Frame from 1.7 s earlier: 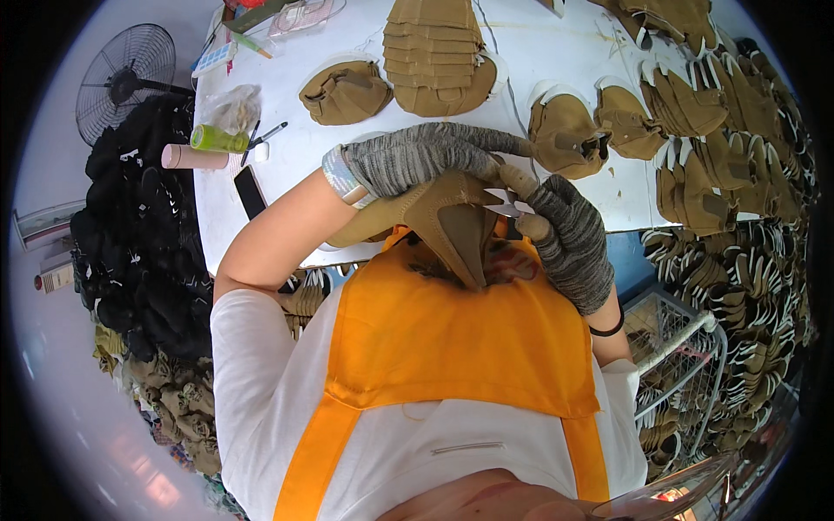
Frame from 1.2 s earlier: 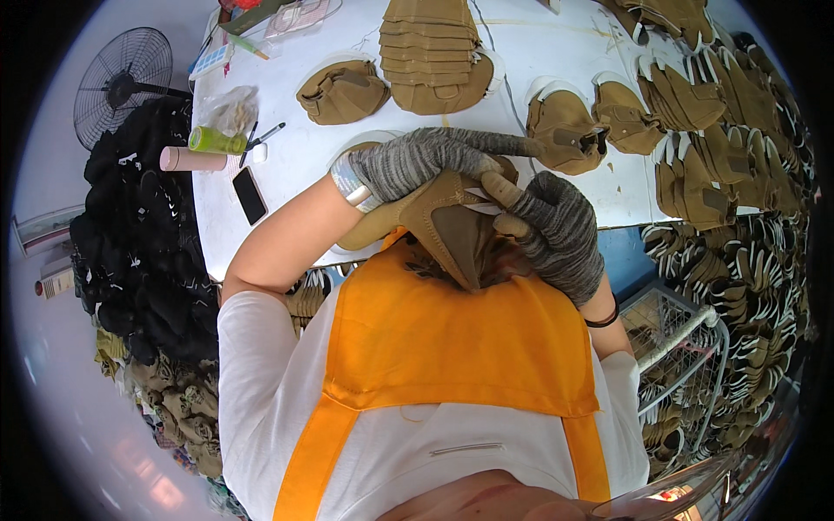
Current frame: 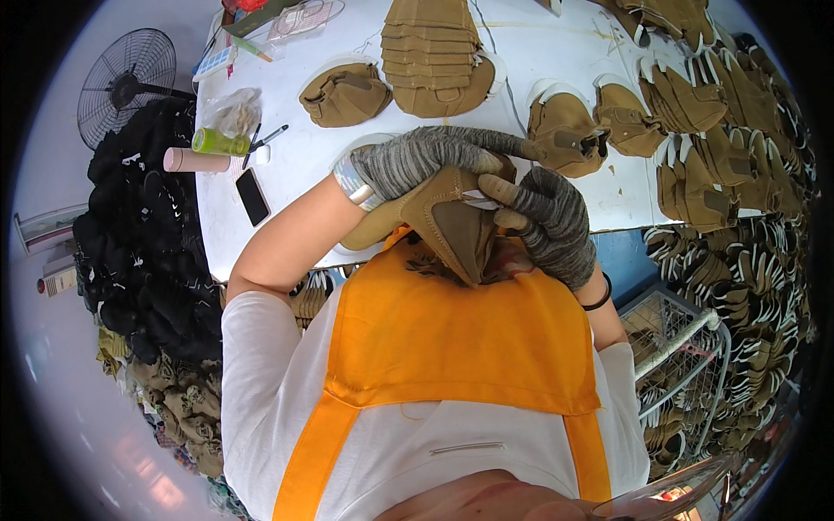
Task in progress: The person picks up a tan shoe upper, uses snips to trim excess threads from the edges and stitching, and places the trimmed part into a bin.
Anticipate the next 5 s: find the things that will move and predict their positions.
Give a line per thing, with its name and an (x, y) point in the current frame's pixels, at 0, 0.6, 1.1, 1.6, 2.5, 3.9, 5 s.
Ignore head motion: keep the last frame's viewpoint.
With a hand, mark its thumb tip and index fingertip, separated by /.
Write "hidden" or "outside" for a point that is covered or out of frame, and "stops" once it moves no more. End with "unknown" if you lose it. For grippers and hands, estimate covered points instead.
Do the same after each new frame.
tan shoe upper: (437, 216) (438, 218) (438, 218) (440, 216) (440, 208) (452, 73) (323, 129)
red thread snips: (482, 199) (481, 200) (480, 200) (478, 199) hidden (502, 148) hidden
left hand: (495, 159)/(527, 157) (505, 166)/(530, 162) (498, 167)/(526, 163) (496, 158)/(525, 164) (495, 148)/(525, 152) (421, 105)/(371, 42) (240, 164)/(268, 136)
right hand: (501, 215)/(487, 179) (515, 206)/(502, 179) (497, 218)/(486, 183) (498, 219)/(490, 183) (521, 182)/(499, 176) (498, 152)/(516, 95) (363, 105)/(357, 82)

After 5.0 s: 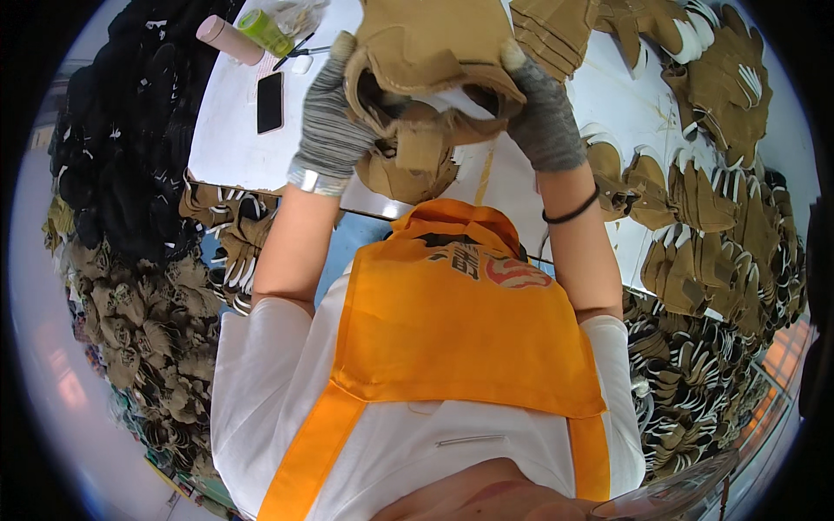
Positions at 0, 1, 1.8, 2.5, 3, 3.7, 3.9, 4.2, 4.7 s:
tan shoe upper: (430, 65) (403, 131) (403, 140) (402, 145) (373, 143) (416, 154) stops
tan shoe upper: (416, 44) (416, 44) (416, 44) (416, 44) (416, 44) (416, 44) (417, 45) (418, 43) outside
left hand: (328, 49)/(380, 37) (337, 129)/(346, 128) (387, 141)/(376, 114) (351, 124)/(371, 121) (325, 131)/(339, 110) (403, 143)/(400, 127) (404, 144)/(401, 127) (404, 145)/(400, 125) (405, 133)/(403, 117)
right hand: (495, 68)/(486, 43) (437, 128)/(452, 131) (430, 123)/(443, 105) (453, 149)/(436, 158) (440, 177)/(435, 185) (417, 50)/(422, 27) (429, 49)/(432, 27) (429, 51)/(434, 33) outside

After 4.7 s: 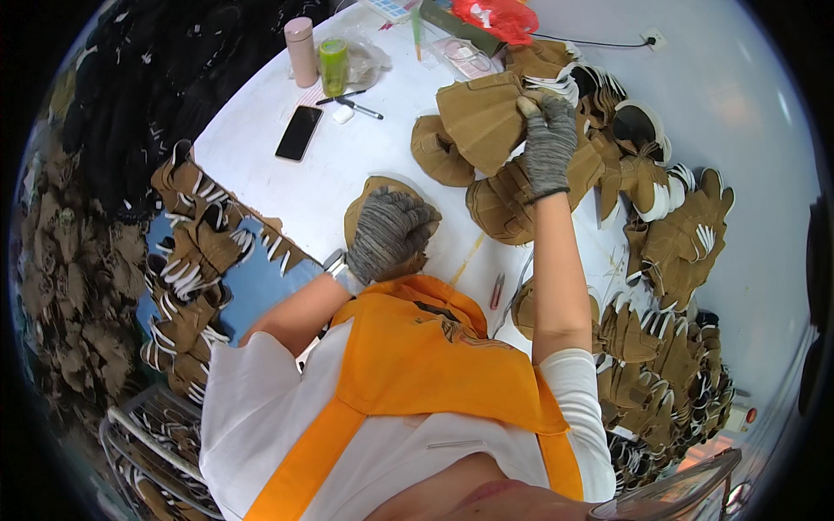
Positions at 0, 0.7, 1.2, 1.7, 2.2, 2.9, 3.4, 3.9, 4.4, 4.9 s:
tan shoe upper: (485, 120) (564, 193) (544, 139) (515, 168) (511, 136) (514, 148) (507, 148) (501, 133) (507, 140) (514, 195)
left hand: (428, 230)/(430, 216) (537, 137)/(571, 173) (477, 112)/(534, 128) (525, 190)/(534, 168) (493, 162)/(507, 135) (476, 134)/(518, 136) (477, 144)/(498, 136) (491, 152)/(499, 125) (499, 165)/(500, 131) (504, 161)/(515, 169)
right hand: (523, 102)/(531, 94) (658, 197)/(653, 178) (621, 218)/(611, 202) (596, 223)/(555, 195) (609, 243)/(592, 220) (601, 236)/(576, 229) (592, 253)/(599, 237) (627, 250)/(626, 245) (583, 249)/(596, 246) (602, 253)/(605, 245)

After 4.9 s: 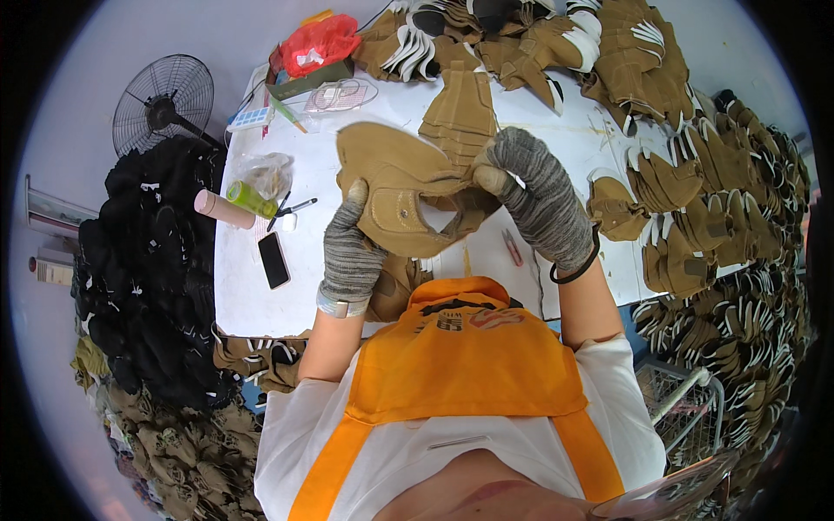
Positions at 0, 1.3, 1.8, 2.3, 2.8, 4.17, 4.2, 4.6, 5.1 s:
tan shoe upper: (410, 186) (390, 176) (405, 180) (419, 179) (443, 192) (398, 157) (400, 157) (419, 185) (439, 196)
left hand: (353, 185)/(379, 174) (338, 208)/(357, 169) (373, 214)/(383, 181) (416, 217)/(413, 199) (426, 241)/(420, 216) (405, 205)/(396, 181) (405, 205)/(397, 182) (409, 204)/(404, 182) (436, 208)/(429, 203)
right hand: (483, 176)/(483, 164) (491, 194)/(482, 185) (481, 201)/(479, 191) (452, 200)/(453, 186) (495, 144)/(504, 139) (468, 179)/(478, 163) (462, 183)/(472, 165) (457, 196)/(456, 183) (465, 217)/(465, 198)

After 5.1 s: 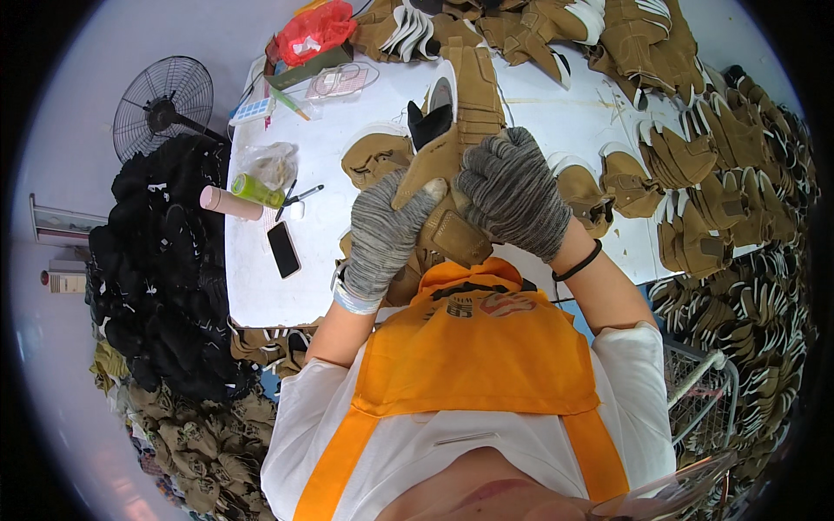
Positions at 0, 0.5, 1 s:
left hand: (437, 189)/(431, 184) (409, 175)/(408, 156) (433, 186)/(427, 173)
right hand: (470, 197)/(468, 177) (493, 161)/(508, 141) (468, 191)/(471, 176)

